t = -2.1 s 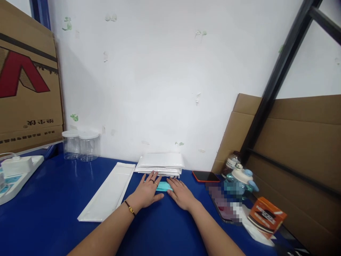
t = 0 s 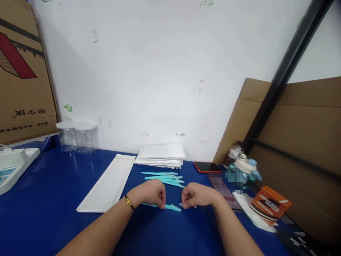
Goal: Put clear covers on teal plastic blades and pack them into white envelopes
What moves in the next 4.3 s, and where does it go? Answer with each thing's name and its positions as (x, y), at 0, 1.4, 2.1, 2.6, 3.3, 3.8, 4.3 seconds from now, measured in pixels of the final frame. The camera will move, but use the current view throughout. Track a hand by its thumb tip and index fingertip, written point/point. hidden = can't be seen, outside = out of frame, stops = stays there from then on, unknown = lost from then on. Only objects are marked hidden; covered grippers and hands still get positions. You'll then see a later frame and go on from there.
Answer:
teal plastic blade: hidden (164, 182) (160, 197) stops
teal plastic blade: hidden hidden hidden (161, 182) (158, 195) stops
teal plastic blade: hidden hidden hidden hidden hidden (165, 178) (161, 185)
clear blade cover: (182, 205) (189, 208) stops
clear blade cover: hidden hidden hidden (175, 185) (181, 194) stops
left hand: (163, 209)/(165, 208) (161, 196)/(158, 192) (154, 198)/(154, 197) (159, 184)/(160, 180) (155, 188)/(155, 186) (158, 182)/(158, 179) (157, 185)/(156, 186)
right hand: (186, 209)/(185, 207) (182, 179)/(183, 179) (185, 198)/(185, 197) (176, 186)/(177, 185) (183, 176)/(181, 175) (182, 181)/(181, 183) (178, 187)/(179, 188)

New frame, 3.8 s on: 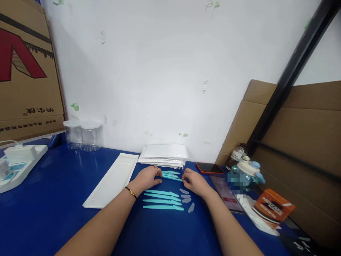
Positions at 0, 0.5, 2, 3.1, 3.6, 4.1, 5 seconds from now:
teal plastic blade: (167, 177) (164, 185) (161, 192) stops
teal plastic blade: hidden hidden (164, 181) (158, 183) (160, 185) stops
teal plastic blade: hidden hidden hidden hidden hidden (164, 177) (160, 184)
clear blade cover: hidden (179, 186) (184, 192) stops
clear blade cover: hidden hidden hidden hidden hidden (177, 179) (182, 184)
left hand: (161, 181)/(160, 178) (159, 184)/(159, 185) (153, 188)/(156, 184) (152, 182)/(152, 185) (162, 186)/(164, 184) (159, 174)/(158, 177) (157, 182)/(159, 181)
right hand: (185, 181)/(183, 183) (180, 187)/(181, 188) (184, 184)/(183, 183) (184, 181)/(184, 183) (184, 177)/(182, 178) (176, 180)/(176, 180) (179, 175)/(177, 172)

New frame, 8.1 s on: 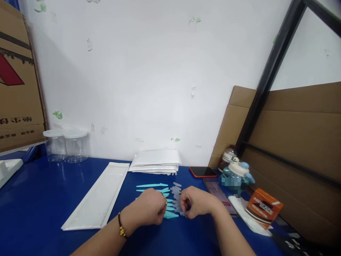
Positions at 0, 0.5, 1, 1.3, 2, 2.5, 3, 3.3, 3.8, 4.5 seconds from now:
teal plastic blade: (161, 215) (161, 215) (161, 215) (161, 215) (157, 214) (159, 213) (157, 212) (158, 192) (156, 191) (158, 201)
teal plastic blade: (159, 210) (160, 201) (159, 194) (159, 195) (153, 225) stops
clear blade cover: (185, 210) (180, 194) (177, 186) (174, 189) (169, 225) stops
clear blade cover: (179, 213) (179, 213) (179, 213) (179, 213) (178, 212) (179, 212) (178, 209) (179, 187) (176, 186) (170, 202)
left hand: (157, 214)/(160, 217) (158, 198)/(158, 202) (157, 191)/(156, 196) (158, 193)/(158, 196) (155, 220)/(161, 219) (154, 210)/(156, 213) (154, 211)/(156, 213) (162, 187)/(159, 194) (161, 194)/(157, 202) (161, 205)/(161, 204)
right hand: (191, 217)/(186, 216) (184, 202)/(179, 196) (179, 186)/(180, 187) (176, 188)/(177, 189) (183, 217)/(179, 211) (185, 216)/(181, 212) (185, 214)/(183, 211) (181, 193)/(181, 193) (180, 186)/(179, 187) (173, 203)/(172, 204)

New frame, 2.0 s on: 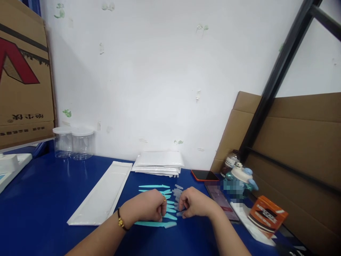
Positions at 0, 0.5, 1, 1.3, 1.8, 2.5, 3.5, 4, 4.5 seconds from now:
teal plastic blade: (160, 215) (161, 214) (160, 213) (162, 193) (159, 192) (161, 202) (160, 220) stops
clear blade cover: (180, 214) (181, 214) (180, 211) (181, 189) (179, 188) (173, 203) (174, 222) stops
clear blade cover: (179, 210) (179, 210) (179, 210) (179, 210) (179, 210) (179, 210) (178, 211) (175, 213) (174, 215)
left hand: (158, 221)/(163, 220) (156, 211)/(158, 214) (156, 211)/(158, 213) (166, 188)/(162, 195) (164, 195)/(160, 203) (164, 206)/(164, 205) (156, 208)/(159, 211) (157, 209)/(159, 212) (161, 209)/(162, 205)
right hand: (185, 219)/(181, 213) (187, 219)/(183, 215) (187, 217)/(185, 214) (183, 195)/(184, 195) (183, 188)/(182, 189) (176, 205)/(175, 205) (183, 216)/(183, 214) (178, 219)/(179, 215) (187, 201)/(185, 203)

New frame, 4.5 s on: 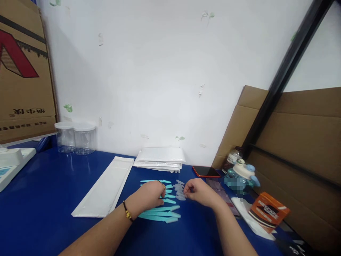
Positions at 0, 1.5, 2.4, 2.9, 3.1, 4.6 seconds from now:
teal plastic blade: (162, 200) (162, 208) stops
teal plastic blade: hidden (162, 191) (163, 193) (163, 193) (163, 194) (163, 201)
clear blade cover: (180, 194) (179, 196) (172, 199) (172, 199) (172, 199) (177, 197)
clear blade cover: (180, 191) hidden (176, 193) (173, 192) (173, 202) (173, 202)
left hand: (163, 203)/(163, 199) (161, 197)/(160, 196) (160, 192)/(161, 194) (163, 193)/(163, 192) (163, 197)/(161, 193) (159, 197)/(160, 198)
right hand: (188, 195)/(186, 197) (183, 197)/(182, 196) (179, 194)/(178, 195) (176, 191)/(174, 191) (188, 185)/(186, 186) (185, 197)/(182, 200)

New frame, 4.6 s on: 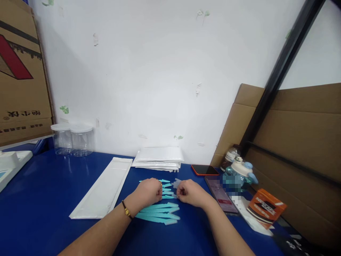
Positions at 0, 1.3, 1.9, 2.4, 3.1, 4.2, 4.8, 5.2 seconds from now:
teal plastic blade: (161, 197) (159, 207) stops
teal plastic blade: (162, 189) (159, 191) (160, 193) (161, 193) (158, 201) stops
teal plastic blade: hidden (161, 186) (161, 186) (161, 186) (159, 185) (159, 190) (159, 191) (160, 197)
clear blade cover: (175, 196) (173, 207) stops
clear blade cover: hidden (178, 191) (174, 193) (173, 194) (171, 199) stops
clear blade cover: (176, 185) (176, 185) hidden hidden (174, 183) (175, 186) (171, 197) (171, 197)
left hand: (158, 197)/(159, 198) (156, 190)/(156, 192) (155, 192)/(157, 193) (155, 193)/(157, 193) (157, 189)/(158, 185) (158, 182)/(158, 186) (158, 191)/(158, 188) (156, 186)/(156, 189)
right hand: (183, 195)/(181, 199) (181, 194)/(180, 192) (176, 195)/(174, 194) (176, 194)/(173, 196) (178, 186)/(176, 185) (177, 187)/(176, 188) (182, 182)/(180, 183) (182, 187)/(179, 187)

